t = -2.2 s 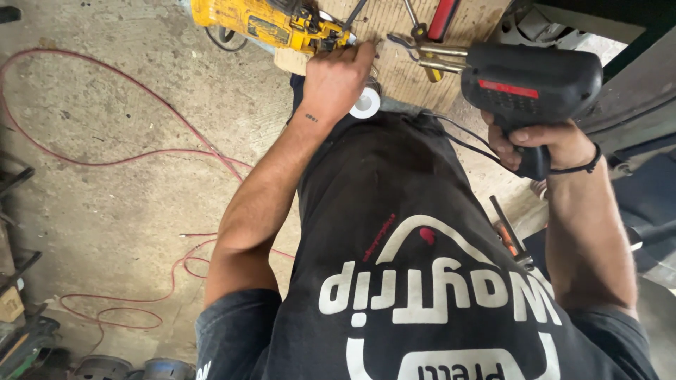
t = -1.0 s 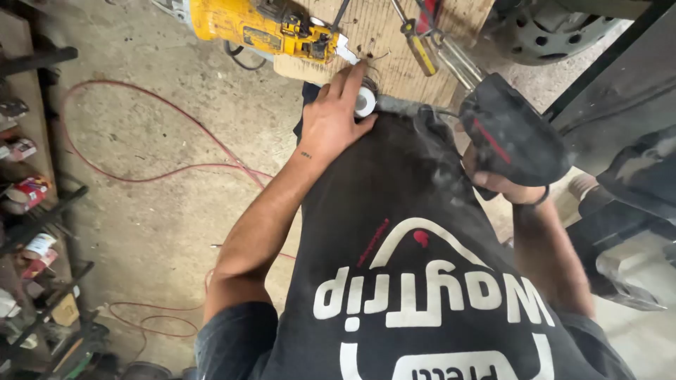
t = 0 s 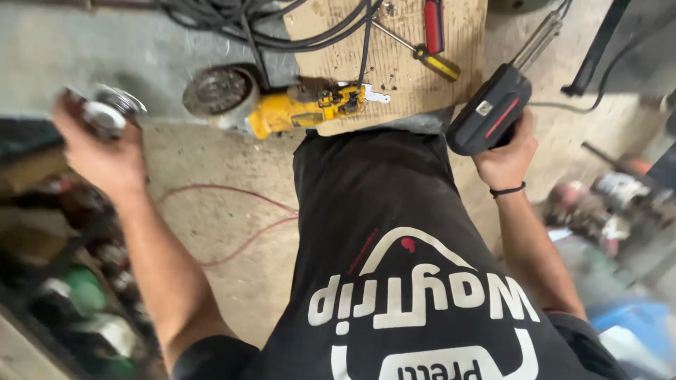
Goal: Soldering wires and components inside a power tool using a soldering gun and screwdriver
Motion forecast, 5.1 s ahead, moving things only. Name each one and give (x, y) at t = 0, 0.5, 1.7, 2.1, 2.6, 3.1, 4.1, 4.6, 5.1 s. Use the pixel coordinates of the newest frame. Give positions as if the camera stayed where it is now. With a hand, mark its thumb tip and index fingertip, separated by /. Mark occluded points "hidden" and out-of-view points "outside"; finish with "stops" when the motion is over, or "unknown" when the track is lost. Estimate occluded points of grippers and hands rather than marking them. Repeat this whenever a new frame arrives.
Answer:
black soldering gun: (491, 108) (477, 138) (560, 96) (551, 96) (551, 94) (542, 91) (567, 116) (481, 175) (464, 167)
white spool of solder wire: (108, 115) (127, 78) hidden hidden hidden hidden (121, 78) stops
left hand: (122, 115)/(63, 95) (148, 85)/(90, 60) (413, 100)/(412, 90) (412, 83)/(400, 87) (409, 89)/(399, 98) (402, 79)/(391, 90) (346, 71)/(343, 73) (356, 70)/(359, 65) (354, 71)/(364, 65)
right hand: (476, 135)/(504, 117) (453, 150)/(485, 137) (541, 130)/(562, 91) (536, 130)/(555, 93) (540, 125)/(554, 90) (531, 120)/(544, 89) (521, 152)/(523, 136) (451, 195)/(450, 182) (446, 199)/(451, 170)

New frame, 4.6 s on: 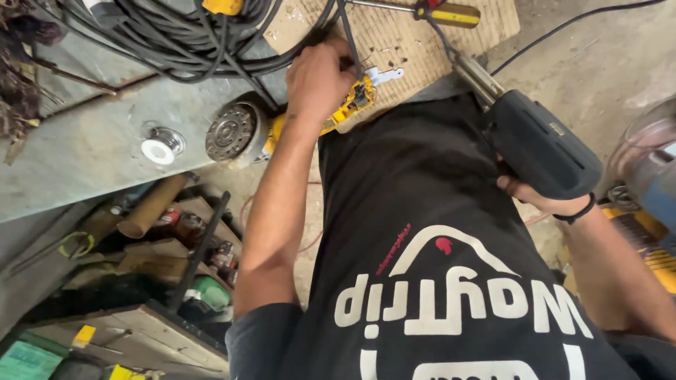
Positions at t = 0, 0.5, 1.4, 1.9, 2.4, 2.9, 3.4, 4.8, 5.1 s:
black soldering gun: (537, 140) (516, 130) (515, 113) (516, 110) (509, 108) (509, 117) (505, 114) stops
right hand: (501, 173)/(498, 157) (500, 173)/(499, 138) (493, 163)/(488, 138) (494, 162)/(486, 136) (489, 157)/(482, 136) (494, 166)/(488, 138) (491, 164)/(485, 133) stops

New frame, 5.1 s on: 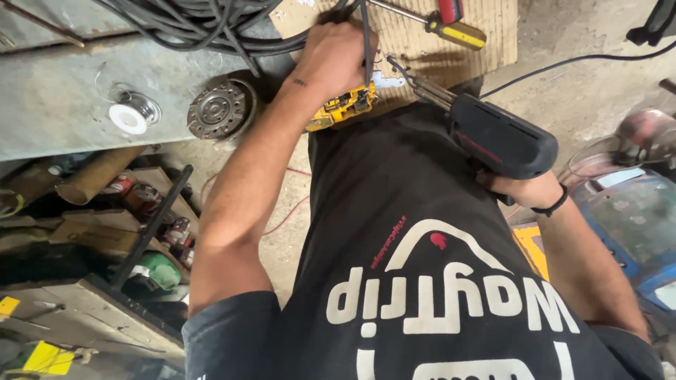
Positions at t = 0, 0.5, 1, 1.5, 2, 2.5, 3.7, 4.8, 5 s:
left hand: (358, 66)/(370, 61) (354, 64)/(353, 63) (355, 66)/(356, 63) (355, 64)/(358, 63) stops
right hand: (482, 179)/(480, 149) (484, 174)/(485, 159) (481, 171)/(483, 156) (481, 173)/(485, 164) (480, 173)/(483, 162) (481, 170)/(483, 161) (486, 173)/(486, 150) (480, 170)/(481, 162) (479, 170)/(483, 165)

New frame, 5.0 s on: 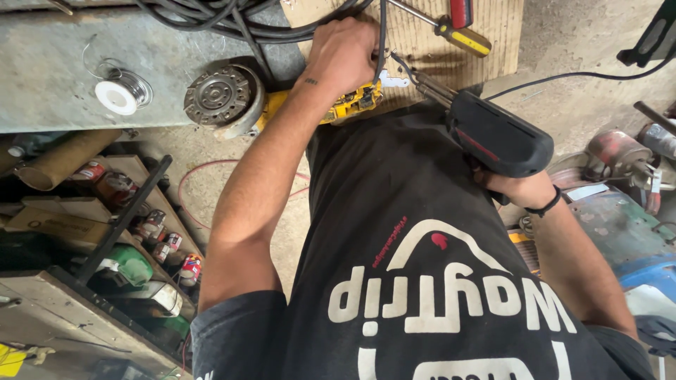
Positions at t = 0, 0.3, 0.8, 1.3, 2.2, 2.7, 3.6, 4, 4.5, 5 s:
black soldering gun: (496, 132) (496, 132) (492, 131) (490, 134) (542, 138) (555, 131) (556, 122) (558, 118) (551, 120) (526, 155)
left hand: (361, 61)/(368, 59) (361, 62)/(370, 59) (359, 61)/(369, 60) (365, 65)/(380, 58) (358, 60)/(371, 61) (373, 56)/(373, 56) (374, 55)/(375, 51) (374, 55)/(374, 54) (367, 56)/(369, 53) (345, 142)/(353, 141)
right hand: (476, 175)/(480, 171) (477, 176)/(479, 165) (476, 176)/(476, 160) (475, 176)/(475, 163) (497, 159)/(497, 148) (496, 164)/(498, 148) (496, 158)/(497, 149) (497, 157)/(499, 149) (491, 161)/(494, 151) (493, 194)/(492, 170)

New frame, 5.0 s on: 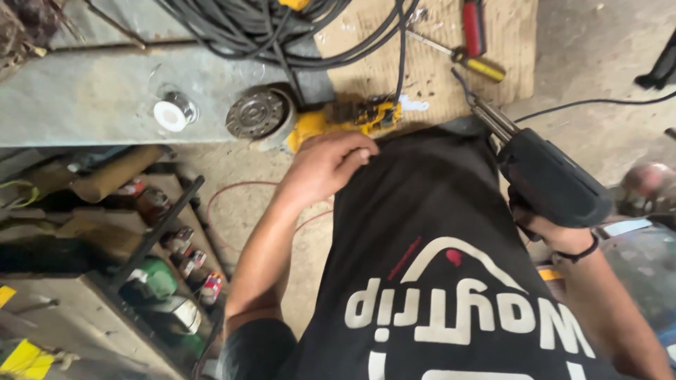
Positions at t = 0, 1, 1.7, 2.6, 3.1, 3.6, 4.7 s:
black soldering gun: (547, 174) (514, 156) (512, 152) (509, 155) stops
red and black handled screwdriver: (474, 25) (474, 25) (474, 25) (420, 83) (387, 118) (391, 127) (394, 136)
left hand: (368, 152)/(375, 152) (388, 177)/(389, 170) (399, 137)/(410, 119) unknown
right hand: (515, 213)/(513, 189) (496, 201)/(493, 189) (496, 198)/(496, 182) (494, 200)/(494, 177) (493, 200)/(499, 191) (492, 199)/(498, 188) (490, 200)/(491, 176)

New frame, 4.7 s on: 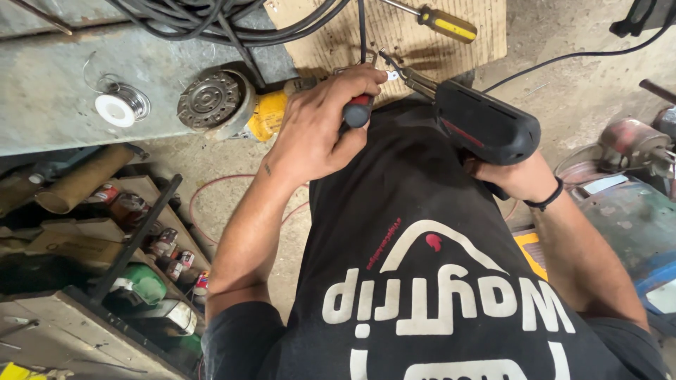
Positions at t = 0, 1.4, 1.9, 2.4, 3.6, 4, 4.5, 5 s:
black soldering gun: (483, 120) (510, 126) (514, 129) (512, 127) (508, 126) (506, 125) stops
right hand: (469, 168)/(468, 142) (483, 173)/(481, 142) (482, 176)/(479, 141) (481, 174)/(477, 143) (477, 172)/(472, 142) stops

